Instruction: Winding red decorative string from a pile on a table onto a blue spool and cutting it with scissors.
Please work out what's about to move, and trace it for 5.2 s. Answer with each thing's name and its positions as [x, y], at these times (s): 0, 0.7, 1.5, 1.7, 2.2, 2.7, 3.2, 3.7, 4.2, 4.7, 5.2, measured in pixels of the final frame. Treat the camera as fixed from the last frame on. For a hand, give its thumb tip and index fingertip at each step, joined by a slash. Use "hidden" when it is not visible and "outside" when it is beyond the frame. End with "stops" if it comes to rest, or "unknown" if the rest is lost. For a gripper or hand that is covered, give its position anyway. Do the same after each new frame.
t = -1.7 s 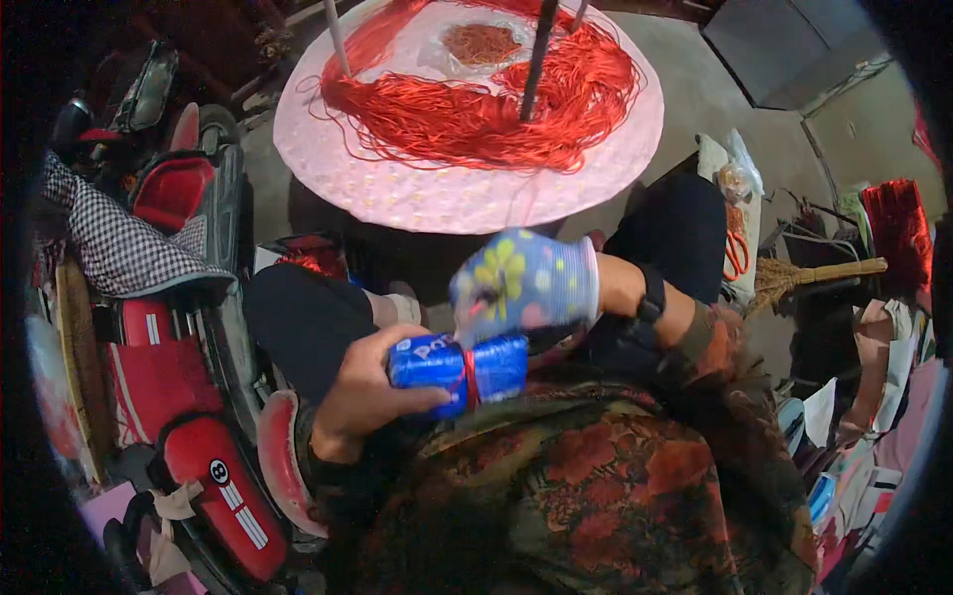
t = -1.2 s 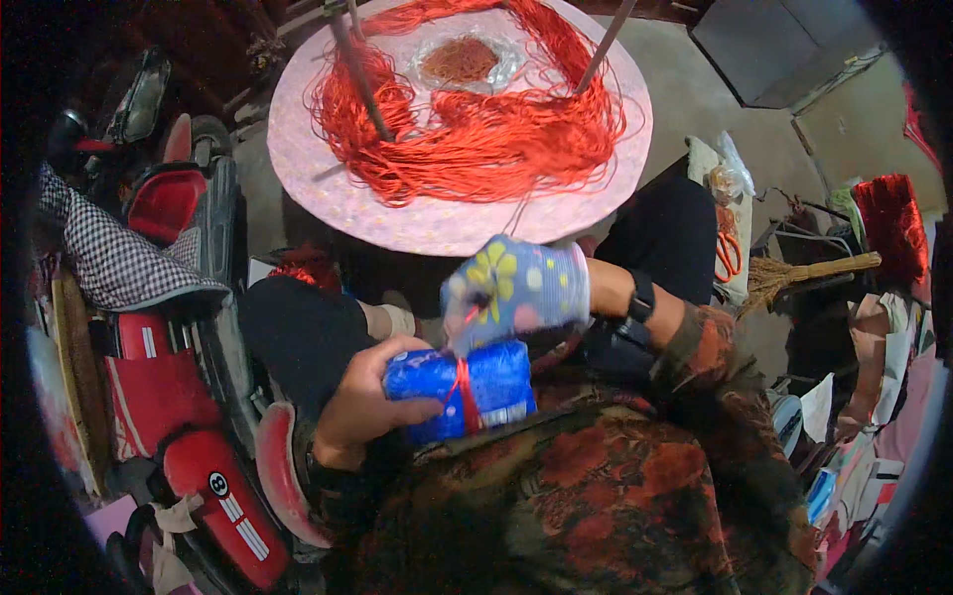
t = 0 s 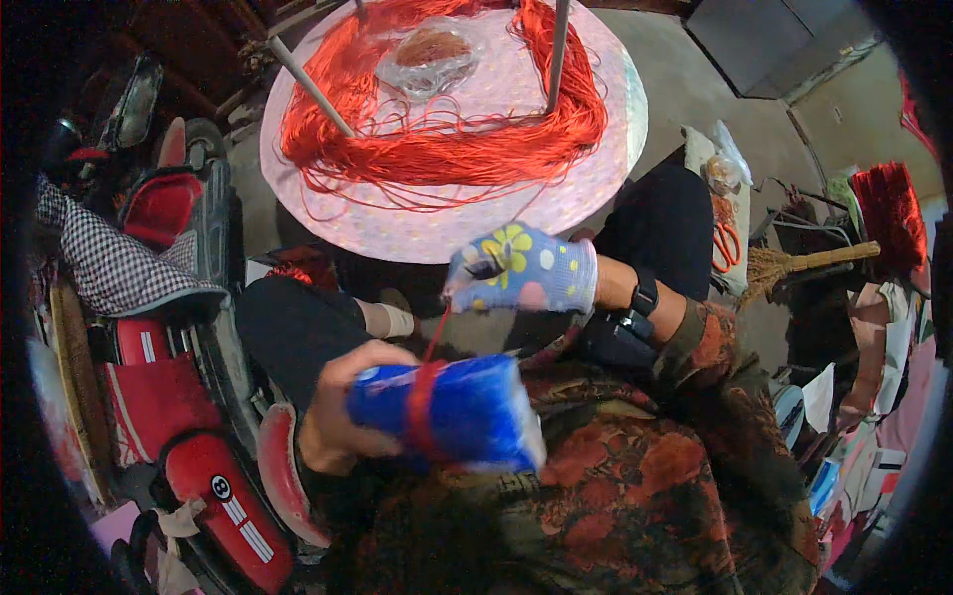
blue spool: [444, 414] [359, 315] [431, 359] [387, 388] [427, 390] [443, 395] [460, 377] [414, 318] [404, 304] [403, 297] [355, 282]
red decorative string: [447, 152] [445, 149] [435, 141] [445, 120] [456, 123] [464, 142] [446, 159] [449, 152] [435, 159] [446, 153] [436, 136]
left hand: [403, 445]/[410, 365] [298, 355]/[308, 321] [427, 375]/[408, 327] [331, 398]/[343, 326] [381, 374]/[387, 319] [402, 405]/[413, 349] [436, 400]/[434, 345] [416, 348]/[392, 308] [396, 334]/[367, 291] [391, 320]/[363, 284] [316, 318]/[312, 287]
right hand: [460, 307]/[458, 303] [493, 344]/[484, 341] [471, 346]/[471, 326] [476, 289]/[472, 290] [466, 301]/[462, 297] [466, 306]/[462, 297] [473, 329]/[476, 317] [467, 342]/[469, 330] [480, 364]/[479, 352] [490, 361]/[487, 348] [493, 344]/[496, 333]

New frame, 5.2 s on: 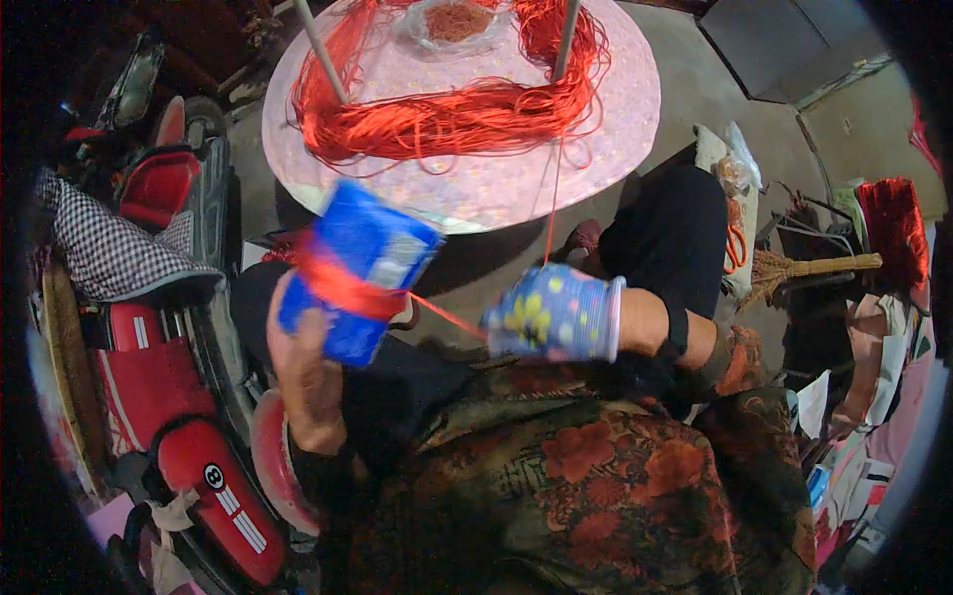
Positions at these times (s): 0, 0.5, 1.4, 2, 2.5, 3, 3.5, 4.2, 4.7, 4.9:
blue spool: [359, 274] [369, 280] [474, 371] [413, 311] [438, 316] [370, 263] [362, 292] [306, 270] [439, 394] [307, 266]
red decorative string: [451, 122] [455, 125] [469, 143] [467, 143] [461, 156] [469, 148] [461, 142] [459, 120] [464, 121] [473, 110]
left hand: [316, 312]/[312, 277] [344, 323]/[341, 284] [448, 390]/[448, 334] [403, 341]/[385, 292] [437, 343]/[415, 298] [341, 308]/[345, 271] [285, 325]/[329, 291] [287, 313]/[296, 270] [371, 392]/[395, 320] [266, 324]/[278, 274]
right hand: [502, 344]/[505, 332] [496, 321]/[495, 317] [478, 304]/[479, 290] [497, 346]/[497, 326] [496, 352]/[501, 335] [508, 355]/[506, 337] [503, 298]/[501, 291] [488, 316]/[484, 309] [490, 271]/[487, 261] [514, 342]/[510, 336]

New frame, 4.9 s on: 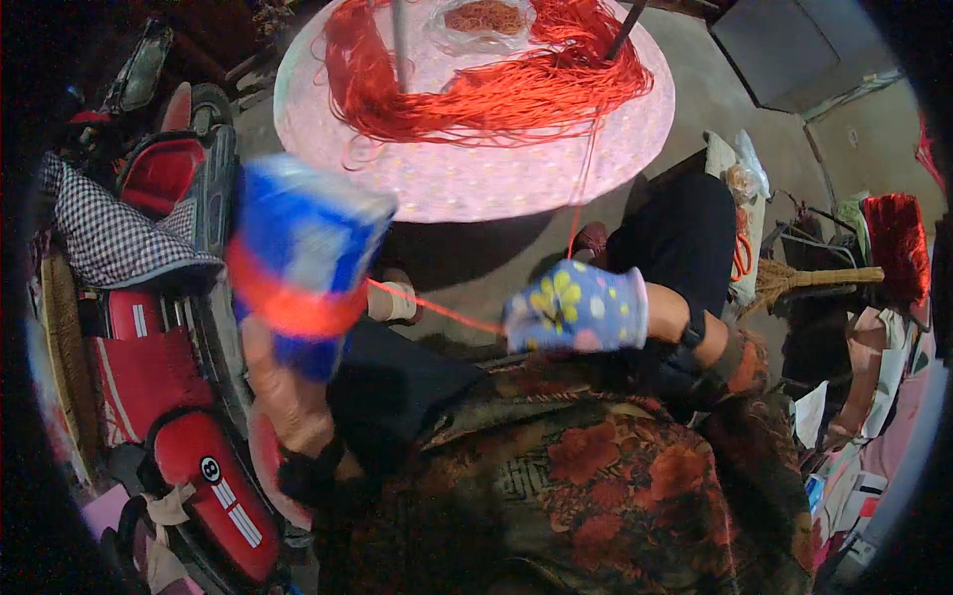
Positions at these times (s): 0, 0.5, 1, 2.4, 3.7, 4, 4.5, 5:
blue spool: [308, 263] [385, 271] [396, 274] [439, 305] [449, 408] [396, 277] [384, 264] [358, 263]
red decorative string: [484, 107] [486, 116] [487, 133] [466, 138] [460, 119] [477, 102] [491, 135] [467, 144]
left hand: [265, 324]/[276, 271] [348, 310]/[349, 272] [375, 321]/[364, 262] [439, 335]/[415, 292] [405, 367]/[401, 299] [382, 303]/[347, 261] [359, 301]/[335, 258] [324, 302]/[313, 261]
right hand: [521, 345]/[517, 338] [503, 346]/[499, 339] [508, 338]/[505, 332] [499, 349]/[498, 328] [500, 260]/[495, 247] [525, 354]/[513, 342] [515, 350]/[508, 340] [518, 347]/[515, 342]

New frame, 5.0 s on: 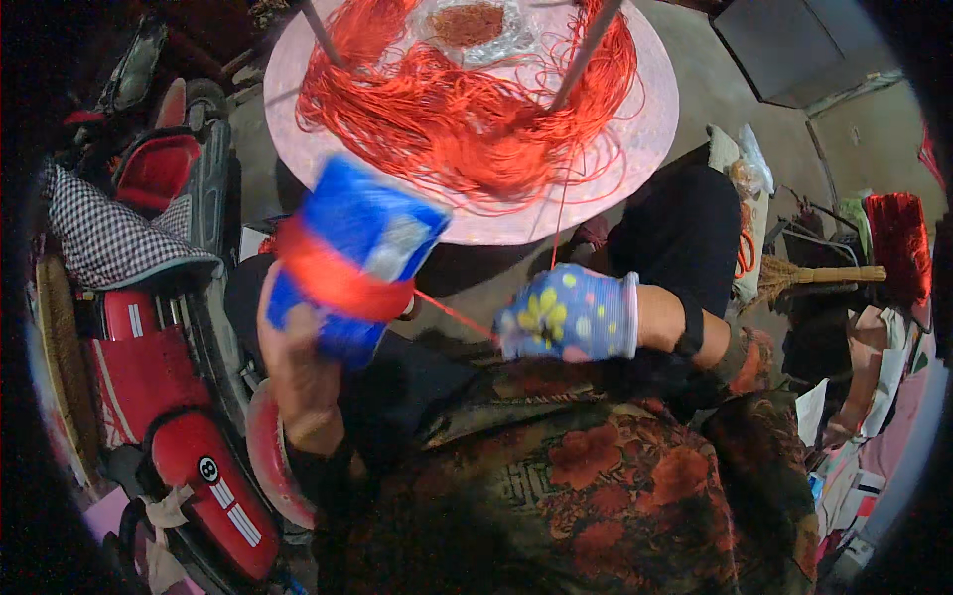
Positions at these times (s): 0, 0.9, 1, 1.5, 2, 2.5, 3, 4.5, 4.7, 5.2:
blue spool: [354, 259] [431, 328] [380, 259] [380, 313] [445, 402] [469, 360] [448, 338] [411, 290] [476, 358] [438, 329]
red decorative string: [469, 137] [455, 143] [458, 140] [463, 141] [455, 117] [464, 111] [464, 122] [445, 130] [437, 131] [449, 143]
left hand: [319, 300]/[309, 257] [387, 350]/[377, 283] [337, 296]/[337, 252] [366, 324]/[377, 276] [404, 384]/[410, 320] [433, 383]/[434, 316] [435, 350]/[419, 301] [385, 319]/[368, 276] [447, 374]/[437, 320] [439, 349]/[416, 305]
right hand: [518, 347]/[515, 342] [505, 292]/[498, 284] [511, 322]/[508, 317] [513, 278]/[516, 273] [499, 259]/[489, 250] [480, 270]/[474, 252] [478, 321]/[485, 298] [504, 347]/[502, 334] [496, 317]/[494, 302] [507, 353]/[500, 332]

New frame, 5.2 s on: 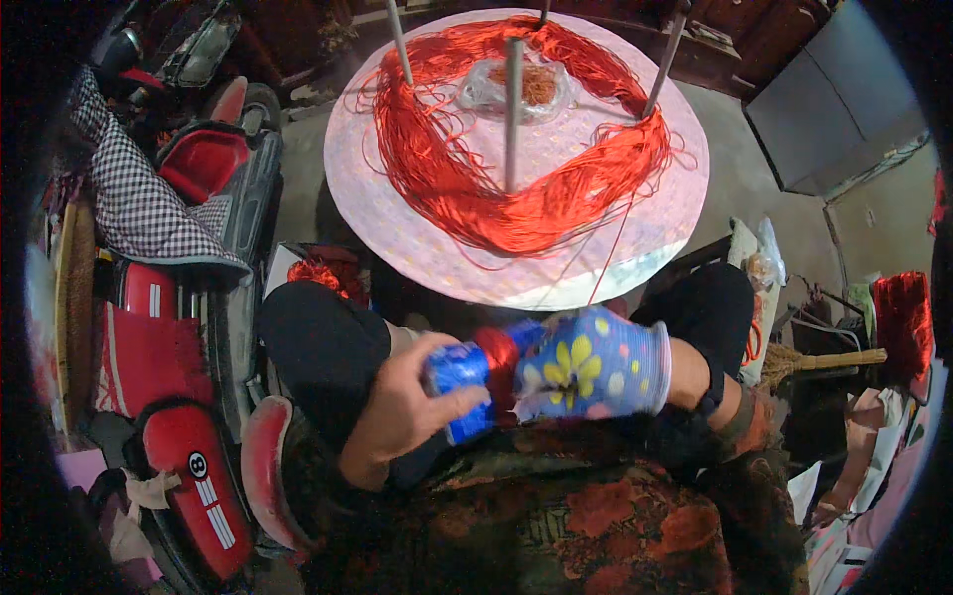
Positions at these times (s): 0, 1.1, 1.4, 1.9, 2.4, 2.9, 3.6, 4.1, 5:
blue spool: [476, 379] [413, 311] [505, 426] [495, 426] [510, 421] [469, 374] [513, 432] [482, 394] [483, 482]
red decorative string: [518, 216] [536, 169] [533, 174] [538, 208] [531, 232] [515, 236] [519, 233] [517, 225] [534, 189]
left hand: [475, 398]/[459, 354] [386, 351]/[382, 292] [457, 427]/[462, 366] [448, 423]/[457, 360] [480, 432]/[487, 381] [464, 386]/[450, 346] [479, 437]/[483, 388] [463, 394]/[453, 358] [435, 447]/[468, 390]
right hand: [540, 410]/[536, 391] [550, 401]/[543, 398] [534, 357]/[525, 343] [535, 355]/[526, 341] [524, 349]/[528, 340] [529, 392]/[539, 383] [534, 356]/[535, 345] [530, 381]/[528, 366] [549, 355]/[545, 346]

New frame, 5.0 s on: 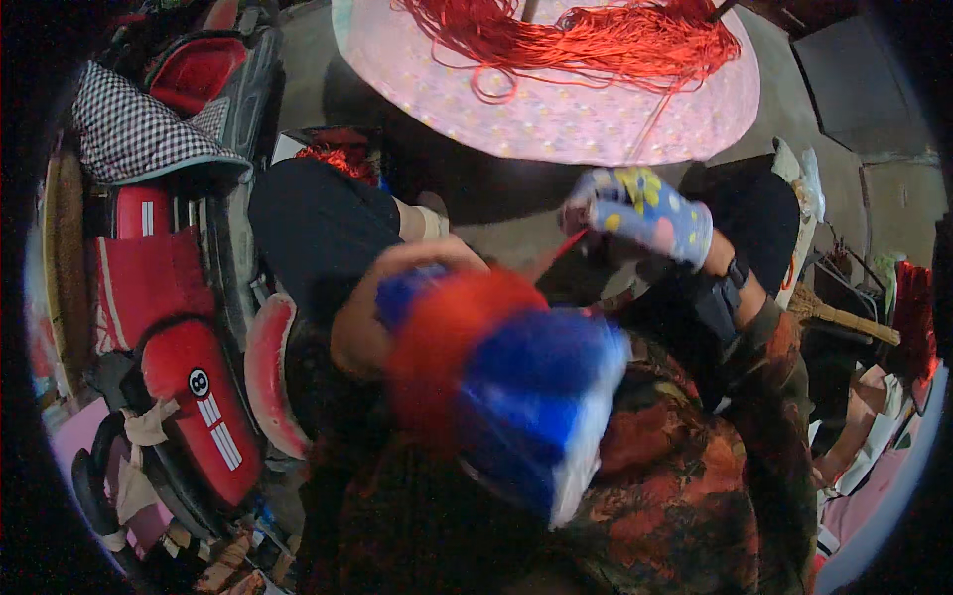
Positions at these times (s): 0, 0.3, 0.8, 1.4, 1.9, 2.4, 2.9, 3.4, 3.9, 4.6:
blue spool: [502, 381] [494, 219] [418, 170] [453, 186] [496, 332] [501, 269] [446, 183] [529, 318] [462, 195] [490, 244]
red decorative string: [573, 42] [581, 45] [595, 72] [571, 74] [558, 87] [566, 79] [543, 77] [561, 89] [565, 56] [577, 55]
left hand: [445, 334]/[487, 264] [470, 230]/[456, 202] [357, 204]/[384, 165] [415, 217]/[417, 184] [449, 350]/[492, 283] [474, 271]/[461, 216] [413, 229]/[406, 192] [485, 317]/[500, 264] [426, 223]/[412, 193] [475, 256]/[463, 215]
right hand: [584, 230]/[578, 221] [573, 295]/[590, 277] [570, 294]/[570, 286] [573, 296]/[569, 288] [579, 231]/[570, 234] [548, 263]/[566, 237] [568, 281]/[567, 265] [539, 247]/[552, 228] [558, 308]/[567, 286] [560, 279]/[574, 258]

